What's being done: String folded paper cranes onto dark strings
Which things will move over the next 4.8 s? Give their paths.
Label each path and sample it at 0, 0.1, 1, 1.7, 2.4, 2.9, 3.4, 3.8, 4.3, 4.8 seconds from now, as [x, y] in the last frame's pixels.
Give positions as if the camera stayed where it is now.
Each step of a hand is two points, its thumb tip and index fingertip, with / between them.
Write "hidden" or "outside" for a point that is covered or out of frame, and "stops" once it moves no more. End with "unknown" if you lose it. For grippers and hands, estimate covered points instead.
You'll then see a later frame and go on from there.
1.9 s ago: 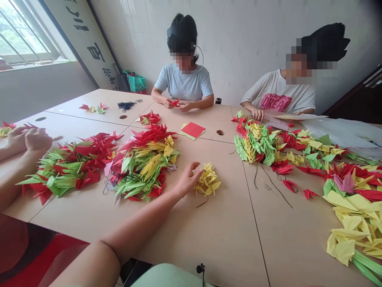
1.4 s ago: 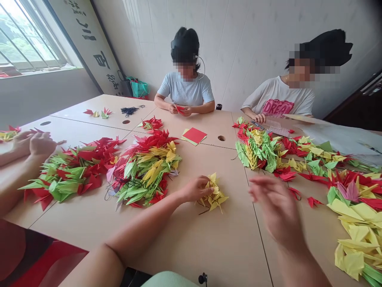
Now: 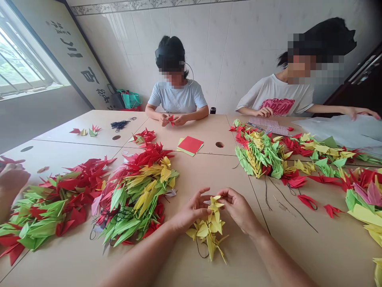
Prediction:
string of yellow paper cranes: [209, 228] [211, 225] [202, 219] [197, 218] [199, 219] [199, 217] [199, 216] [199, 217] stops
left hand: [213, 212]/[212, 189] [213, 212]/[214, 194] [201, 194]/[207, 202] [193, 184]/[204, 187] [198, 195]/[202, 191] [204, 198]/[204, 194] [201, 197]/[201, 196] [203, 198]/[205, 191] [204, 196]/[207, 193] [204, 195]/[206, 190]
right hand: [215, 196]/[217, 197] [217, 190]/[220, 192] [215, 193]/[217, 194] [218, 191]/[221, 195] [224, 188]/[227, 190] [217, 193]/[218, 191] [221, 188]/[223, 191] [222, 189]/[224, 191] [220, 189]/[221, 192] [222, 190]/[220, 190]

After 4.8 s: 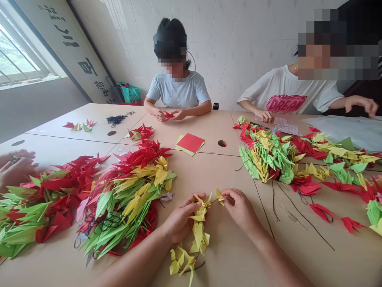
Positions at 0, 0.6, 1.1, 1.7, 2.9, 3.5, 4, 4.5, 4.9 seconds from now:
string of yellow paper cranes: [198, 230] [198, 231] [199, 230] [200, 231] [203, 227] [202, 225] [204, 222] [207, 220] [204, 213]
left hand: [203, 203]/[205, 196] [206, 209]/[204, 209] [204, 208]/[207, 200] [209, 220]/[209, 196] [208, 212]/[205, 191] [205, 206]/[203, 191] [207, 208]/[203, 191] [211, 216]/[206, 193] [204, 202]/[200, 190]
right hand: [223, 196]/[221, 196] [214, 206]/[206, 206] [221, 198]/[216, 199] [214, 201]/[214, 207] [217, 200]/[215, 202] [211, 215]/[212, 207] [215, 202]/[211, 205] [223, 194]/[220, 196] [210, 214]/[213, 211]

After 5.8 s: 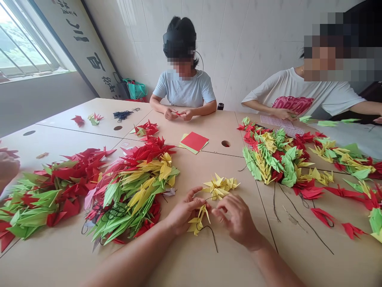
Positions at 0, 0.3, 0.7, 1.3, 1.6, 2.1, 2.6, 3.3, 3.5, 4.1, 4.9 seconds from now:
string of yellow paper cranes: [211, 201] [211, 200] [218, 196] [217, 197] [218, 196] [218, 193] [216, 191] [219, 186] stops
left hand: [206, 199]/[203, 189] [206, 198]/[203, 189] [213, 210]/[208, 191] [213, 210]/[208, 191] [214, 214]/[210, 192] [210, 207]/[206, 189] [204, 200]/[202, 188] [214, 209]/[209, 194] [214, 209]/[211, 200] [221, 239]/[214, 238] [215, 218]/[209, 222]
right hand: [213, 206]/[219, 212] [212, 207]/[214, 217] [221, 196]/[222, 204] [218, 197]/[220, 206] [217, 199]/[219, 208] [224, 194]/[225, 196] [214, 208]/[209, 210] [221, 195]/[222, 202] [221, 196]/[222, 202] [223, 193]/[223, 200] [230, 187]/[230, 182]

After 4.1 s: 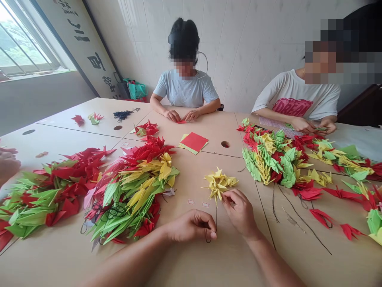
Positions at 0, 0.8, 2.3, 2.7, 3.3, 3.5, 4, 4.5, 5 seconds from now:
string of yellow paper cranes: [219, 185] [220, 184] [203, 231] [220, 232] [231, 229] stops
left hand: [220, 239]/[213, 238] [214, 218]/[208, 222] [156, 225]/[153, 231] [224, 249]/[225, 223] [225, 227]/[223, 226] [224, 224]/[222, 227] [226, 222]/[224, 226] [230, 227]/[228, 226] [225, 227]/[228, 224]
right hand: [222, 194]/[222, 200] [229, 188]/[230, 182] [243, 223]/[242, 216] [245, 233]/[242, 223] [247, 231]/[244, 226] [246, 232]/[244, 227] [245, 229]/[244, 227] [245, 228]/[247, 226] [241, 229]/[241, 215]

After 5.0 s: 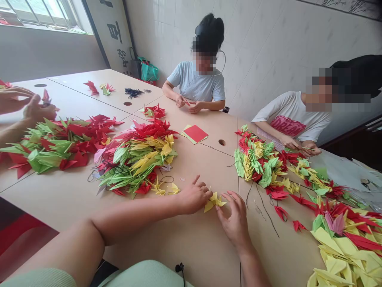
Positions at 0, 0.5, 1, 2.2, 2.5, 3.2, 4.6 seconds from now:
string of yellow paper cranes: [210, 203] [210, 203] [200, 196] [199, 201] [187, 195] [212, 200] [204, 199]
left hand: [205, 201]/[208, 200] [206, 201]/[216, 190] [181, 202]/[190, 194] [169, 203]/[178, 187] [169, 199]/[179, 183] [166, 198]/[173, 176] [174, 186]/[183, 170]
right hand: [217, 204]/[220, 195] [219, 202]/[217, 198] [211, 199]/[208, 198] [206, 201]/[202, 203] [189, 196]/[186, 189] [183, 196]/[179, 194] [219, 212]/[222, 200]

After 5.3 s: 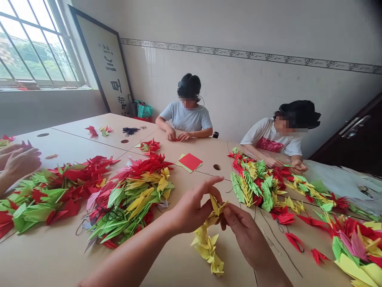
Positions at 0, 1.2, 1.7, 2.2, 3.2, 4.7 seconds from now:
string of yellow paper cranes: [207, 238] [212, 204] [211, 205] [210, 206] [213, 209] [219, 203]
left hand: [210, 202]/[225, 179] [223, 183]/[223, 192] [228, 181]/[224, 190] [228, 183]/[224, 190] [235, 195]/[228, 198] [226, 206]/[225, 175]
right hand: [223, 208]/[217, 217] [231, 187]/[227, 191] [247, 184]/[241, 188] [231, 193]/[231, 201] [228, 189]/[228, 197] [242, 188]/[239, 191]

